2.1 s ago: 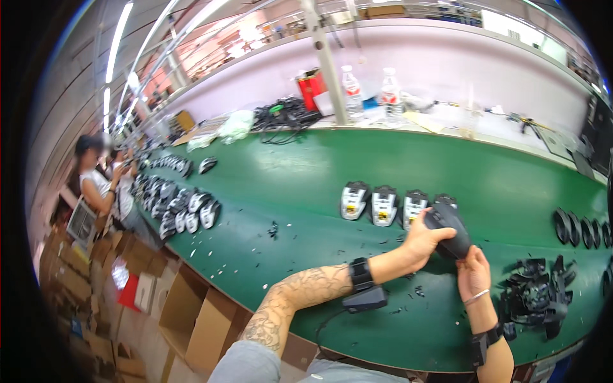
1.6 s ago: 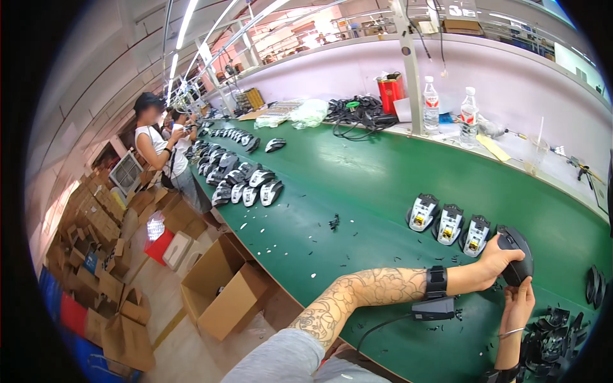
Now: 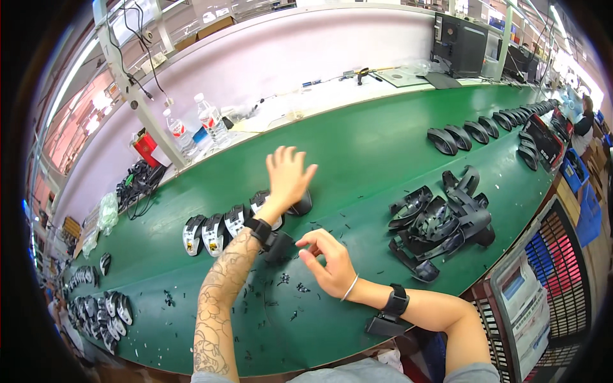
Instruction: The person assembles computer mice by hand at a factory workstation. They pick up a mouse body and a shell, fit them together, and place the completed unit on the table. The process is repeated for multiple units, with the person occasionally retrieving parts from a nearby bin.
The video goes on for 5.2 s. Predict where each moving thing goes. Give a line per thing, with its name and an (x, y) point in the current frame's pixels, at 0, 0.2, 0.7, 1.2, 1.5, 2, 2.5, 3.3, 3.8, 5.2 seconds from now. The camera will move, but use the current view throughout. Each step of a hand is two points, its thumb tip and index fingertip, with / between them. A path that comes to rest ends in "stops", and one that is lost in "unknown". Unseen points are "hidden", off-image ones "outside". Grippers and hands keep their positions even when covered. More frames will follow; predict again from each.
silver and black mouse body: (263, 206) (263, 206) (263, 206) (263, 206) (263, 206) (278, 206) (280, 202) (282, 212) (283, 213) (286, 224)
black mouse top shell: (410, 206) (410, 206) (396, 212) (318, 215) (319, 219) (326, 210) (328, 204) (311, 209) (298, 217) (293, 215)
left hand: (316, 168)/(306, 157) (388, 214)/(385, 202) (385, 200)/(386, 198) (303, 195)/(310, 195) (305, 208)/(311, 207) (283, 204)/(265, 185) (289, 198)/(281, 181) (304, 232)/(273, 188) (301, 225)/(270, 191) (293, 218)/(282, 204)
right hand: (302, 254)/(302, 245) (300, 271)/(299, 261) (299, 275)/(297, 267) (320, 232)/(324, 192) (315, 234)/(324, 200) (323, 222)/(325, 201) (323, 225)/(327, 196) (307, 239)/(325, 195) (302, 249)/(318, 205) (330, 216)/(331, 235)

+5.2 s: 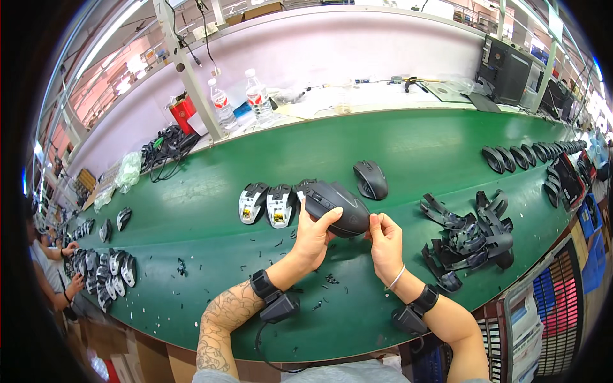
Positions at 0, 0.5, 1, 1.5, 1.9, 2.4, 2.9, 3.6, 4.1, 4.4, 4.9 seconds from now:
silver and black mouse body: (333, 213) (346, 199) (358, 189) hidden hidden hidden hidden (351, 194) stops
silver and black mouse body: (305, 190) (305, 190) (305, 190) (305, 190) (305, 190) (305, 190) (305, 190) (305, 190) (280, 204) (250, 216) (284, 247)
black mouse top shell: (338, 205) (348, 190) (361, 186) hidden hidden hidden hidden (351, 192) stops
black mouse top shell: hidden hidden hidden hidden (375, 185) (360, 205) (362, 204) (368, 196) (365, 200) (345, 222) (322, 227)
left hand: (340, 208)/(328, 193) (318, 173)/(330, 179) (344, 157)/(349, 173) (389, 190)/(362, 159) (381, 201)/(365, 160) (397, 196)/(394, 190) (381, 176)/(380, 182) (362, 185)/(341, 157) (315, 201)/(290, 170) (326, 205)/(297, 155) (331, 186)/(335, 190)
right hand: (373, 212)/(369, 231) (387, 200)/(385, 206) (419, 211)/(424, 188) (436, 211)/(431, 188) (431, 202)/(428, 183) (404, 201)/(398, 168) (391, 198)/(398, 168) (380, 206)/(390, 184) (379, 207)/(384, 189) (372, 219)/(372, 187) (361, 227)/(368, 197)

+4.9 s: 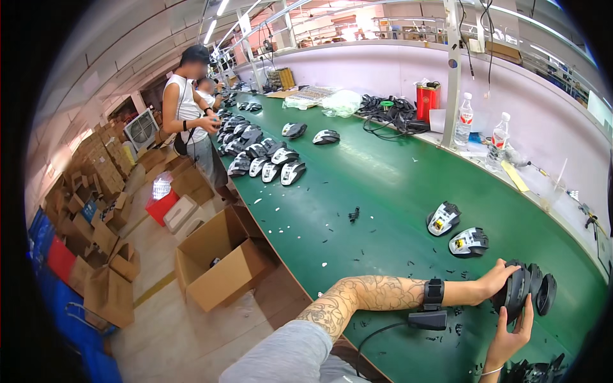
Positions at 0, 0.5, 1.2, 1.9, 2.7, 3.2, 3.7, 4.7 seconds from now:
silver and black mouse body: (506, 287) (514, 288) (506, 287) (508, 289) (528, 292) (527, 279) (549, 290) (549, 290)
black mouse top shell: (517, 292) (523, 289) (512, 283) (513, 287) (539, 290) (533, 279) (555, 287) (555, 287)
left hand: (516, 264)/(510, 269) (519, 300)/(522, 272) (515, 280)/(511, 264) (509, 255)/(510, 273) (519, 270)/(514, 283) (520, 262)/(514, 252) (523, 367)/(532, 362) (552, 281)/(549, 285)
right hand: (509, 311)/(530, 294) (510, 310)/(533, 291) (526, 307)/(517, 303) (526, 307)/(518, 305) (529, 304)/(514, 303) (521, 306)/(523, 303) (491, 329)/(505, 329) (534, 309)/(565, 302)

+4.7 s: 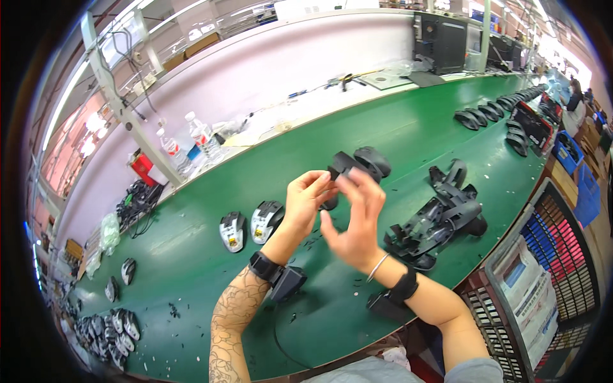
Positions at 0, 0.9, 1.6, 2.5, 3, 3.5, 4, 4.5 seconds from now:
silver and black mouse body: (266, 221) (279, 212) (264, 212) (290, 233) (286, 234) (287, 234) (303, 227) (306, 194)
black mouse top shell: (345, 167) (320, 202) (318, 208) (292, 229) (285, 227) (285, 228) (301, 219) (306, 191)
left hand: (326, 173)/(330, 176) (297, 211)/(272, 194) (247, 205)/(256, 206) (304, 235)/(284, 221) (289, 231)/(274, 220) (258, 219)/(275, 216) (267, 217)/(302, 231) (302, 199)/(307, 213)
right hand: (328, 213)/(343, 178) (328, 219)/(325, 189) (322, 229)/(320, 197) (305, 252)/(302, 215) (319, 223)/(316, 235) (317, 221)/(316, 232) (336, 206)/(325, 225) (333, 210)/(320, 224)

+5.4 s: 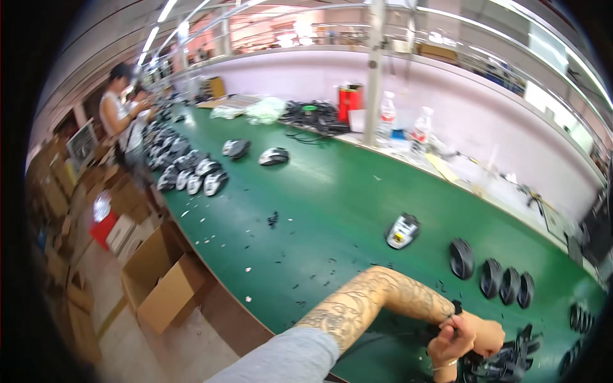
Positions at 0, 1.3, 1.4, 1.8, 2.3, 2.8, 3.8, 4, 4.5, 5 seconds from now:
silver and black mouse body: (403, 231) (403, 231) (403, 231) (420, 232) (427, 232) (434, 268) (430, 261) (433, 261) stops
black mouse top shell: hidden (463, 281) (464, 282) (463, 277) (465, 277) (455, 275) stops
left hand: (484, 356)/(490, 351) (469, 265)/(462, 276) (469, 265)/(462, 277) (430, 242)/(417, 209) (435, 239)/(424, 216) (436, 273)/(439, 259) (424, 285)/(424, 230) (425, 286)/(432, 237) (431, 296)/(423, 234) (432, 294)/(428, 234)
right hand: (445, 329)/(455, 319) (452, 296)/(479, 275) (451, 297)/(477, 276) (452, 293)/(467, 276) (448, 293)/(471, 272) (436, 294)/(469, 271) (433, 295)/(469, 272) (431, 298)/(465, 274) (439, 299)/(464, 276) (438, 300)/(464, 276)

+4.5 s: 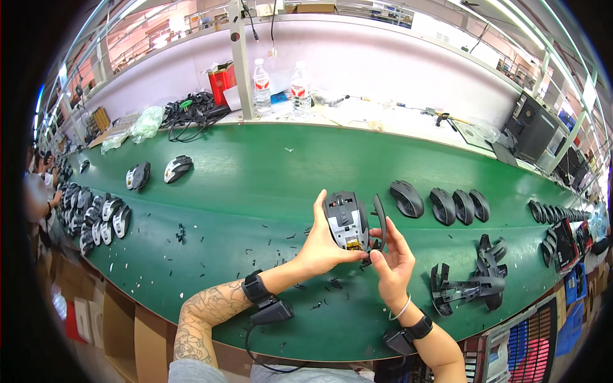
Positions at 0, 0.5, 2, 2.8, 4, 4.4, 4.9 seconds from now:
black mouse top shell: (378, 223) (378, 223) (380, 221) (365, 231) (357, 229) (351, 229) (347, 222)
left hand: (361, 250)/(326, 191) (361, 249)/(330, 190) (364, 257)/(337, 185) (359, 258)/(334, 190) (351, 237)/(338, 211) (358, 241)/(335, 212) (350, 227)/(336, 206)
right hand: (370, 252)/(388, 218) (369, 253)/(388, 219) (366, 251)/(391, 210) (364, 255)/(380, 221) (354, 255)/(374, 220) (351, 258)/(370, 219) (378, 238)/(369, 249)

